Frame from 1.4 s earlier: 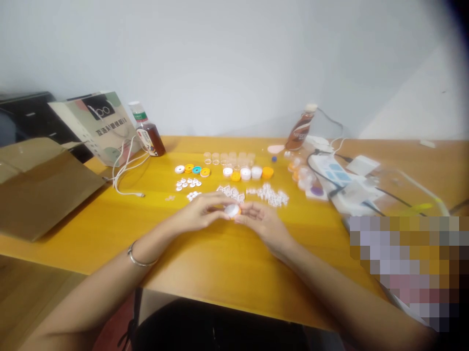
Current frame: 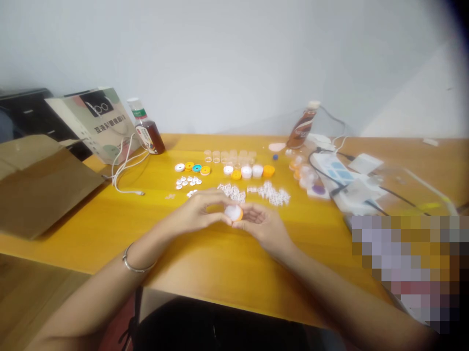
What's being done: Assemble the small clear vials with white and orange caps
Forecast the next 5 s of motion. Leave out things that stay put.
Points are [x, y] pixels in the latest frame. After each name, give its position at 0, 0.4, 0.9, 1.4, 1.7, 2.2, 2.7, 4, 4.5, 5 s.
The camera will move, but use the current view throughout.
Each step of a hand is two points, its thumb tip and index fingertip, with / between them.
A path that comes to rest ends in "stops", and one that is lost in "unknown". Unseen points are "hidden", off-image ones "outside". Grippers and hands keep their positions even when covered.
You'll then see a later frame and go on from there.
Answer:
orange cap with white liner: [234, 214] [234, 215] [234, 216] [233, 218] [232, 217] [231, 215] [230, 222] [231, 212] stops
left hand: [231, 221]/[238, 209] [231, 223]/[241, 211] [231, 224]/[236, 216] [228, 222]/[238, 215] [227, 220]/[241, 213] [232, 223]/[240, 213] [229, 227]/[243, 217] [233, 221]/[238, 209] stops
right hand: [232, 223]/[235, 211] [232, 225]/[232, 213] [231, 227]/[232, 216] [231, 226]/[230, 215] [231, 225]/[228, 215] [231, 225]/[228, 215] [236, 224]/[230, 225] [237, 218]/[230, 209] [240, 210]/[234, 206] [239, 210]/[235, 209]

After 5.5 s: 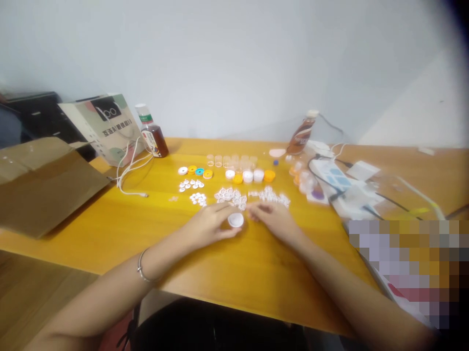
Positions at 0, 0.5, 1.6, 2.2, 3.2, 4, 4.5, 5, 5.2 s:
orange cap with white liner: [235, 220] [242, 234] stops
small white plastic stem: hidden hidden [243, 204] [244, 207] [244, 206] [244, 209] [240, 221] [236, 220] [236, 219]
small round white plastic piece: hidden hidden hidden [227, 204] [226, 202] [239, 207] [236, 219] stops
left hand: [239, 229]/[242, 216] [250, 250]/[249, 230] [232, 209]/[232, 204] [227, 205]/[228, 207] [227, 207]/[227, 206] [237, 208]/[235, 208] [230, 221]/[244, 216] stops
right hand: [247, 206]/[245, 212] [257, 197]/[254, 195] [240, 210]/[245, 209] [242, 208]/[248, 208] [244, 210]/[248, 208] [243, 212]/[242, 213] [239, 222]/[238, 223] [240, 227]/[236, 224] [239, 226]/[236, 223]

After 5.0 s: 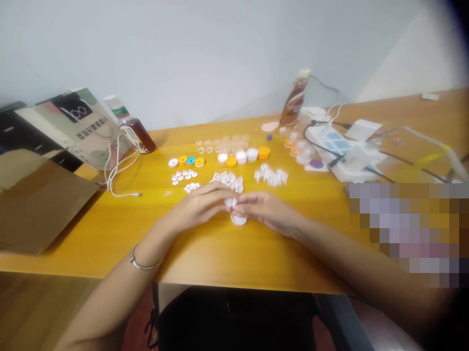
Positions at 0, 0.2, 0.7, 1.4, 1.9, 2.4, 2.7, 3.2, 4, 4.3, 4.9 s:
small white plastic stem: [233, 204] [232, 204] [233, 204] [233, 204] [232, 204] [233, 200] [233, 202] [233, 204] [235, 197] stops
small round white plastic piece: [230, 203] [229, 203] [231, 204] [230, 204] [230, 204] [230, 200] [230, 202] [230, 203] [233, 196] [233, 195] [235, 192]
left hand: [227, 207]/[239, 199] [228, 209]/[237, 199] [229, 209]/[237, 201] [228, 208]/[234, 200] [228, 210]/[239, 199] [226, 206]/[234, 195] [228, 206]/[238, 198] [229, 207]/[240, 200] [231, 194]/[231, 191] [232, 193]/[231, 191] [230, 191]/[234, 186]
right hand: [237, 210]/[233, 208] [236, 210]/[233, 207] [236, 207]/[233, 206] [237, 205]/[234, 203] [235, 206]/[234, 206] [239, 203]/[235, 200] [238, 206]/[235, 201] [236, 204]/[233, 203] [236, 198]/[235, 196] [236, 198]/[237, 196] [239, 196]/[241, 195]

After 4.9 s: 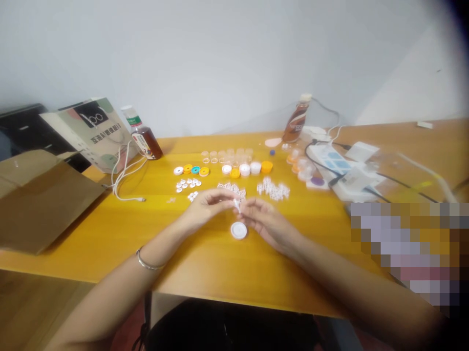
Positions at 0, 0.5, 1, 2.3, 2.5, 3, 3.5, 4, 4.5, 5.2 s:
orange cap with white liner: [239, 230] [239, 230] [239, 230] [239, 230] [239, 230] [239, 230] [239, 230] [239, 230] [239, 230] [239, 218]
small round white plastic piece: hidden hidden [222, 198] [231, 201] [234, 204] [234, 203] [234, 204] [235, 204] [234, 204] [234, 212]
left hand: [233, 202]/[237, 198] [223, 202]/[222, 201] [222, 201]/[221, 202] [230, 205]/[234, 197] [233, 207]/[237, 199] [232, 205]/[237, 198] [232, 205]/[237, 198] [234, 207]/[237, 203] [235, 205]/[237, 198] [237, 214]/[241, 212]
right hand: [242, 208]/[244, 207] [242, 208]/[246, 200] [241, 209]/[247, 205] [240, 209]/[239, 204] [239, 210]/[238, 208] [238, 211]/[238, 207] [239, 211]/[239, 206] [238, 210]/[238, 208] [236, 210]/[236, 211] [233, 226]/[237, 219]

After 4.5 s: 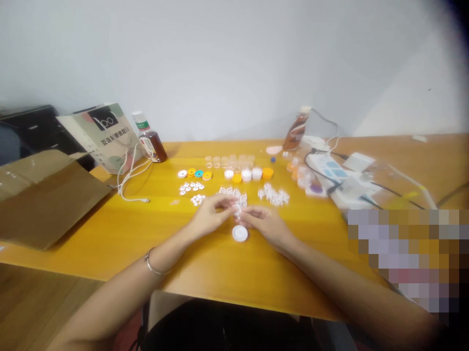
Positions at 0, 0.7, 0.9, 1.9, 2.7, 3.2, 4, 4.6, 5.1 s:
orange cap with white liner: [240, 233] [240, 222] [239, 222] [237, 221] [238, 217] [242, 209] [243, 209] [240, 214] [238, 218]
small clear vial: [209, 162] [209, 162] [209, 162] [209, 162] [210, 162] [231, 185] [235, 199] [237, 204] [235, 206]
left hand: [237, 209]/[239, 202] [238, 217]/[243, 215] [238, 218]/[243, 216] [237, 216]/[238, 217] [211, 163]/[211, 155] [227, 183]/[228, 177] [238, 204]/[236, 195] [233, 205]/[241, 199] [230, 205]/[240, 198]
right hand: [238, 214]/[237, 214] [234, 229]/[238, 223] [234, 228]/[234, 221] [234, 229]/[235, 220] [235, 223]/[237, 213] [239, 213]/[241, 201] [240, 214]/[241, 206] [238, 217]/[238, 210] [239, 217]/[237, 214]

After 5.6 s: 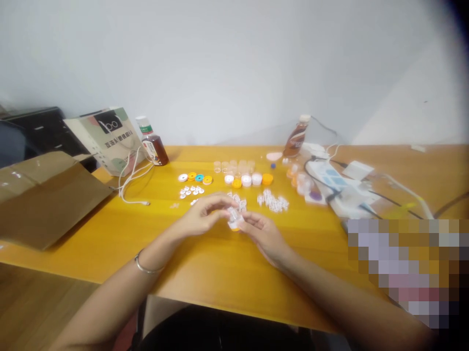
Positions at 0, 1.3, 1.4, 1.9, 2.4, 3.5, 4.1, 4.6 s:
left hand: [230, 211]/[238, 207] [236, 214]/[237, 210] [234, 220]/[242, 213] [231, 208]/[235, 194] [233, 212]/[237, 198] [234, 212]/[236, 208] [240, 220]/[239, 216] [241, 223]/[242, 217]
right hand: [236, 222]/[235, 218] [235, 226]/[243, 219] [235, 226]/[242, 222] [236, 225]/[245, 218] [236, 223]/[245, 216] [237, 224]/[246, 216] [248, 213]/[250, 211] [247, 212]/[237, 218]

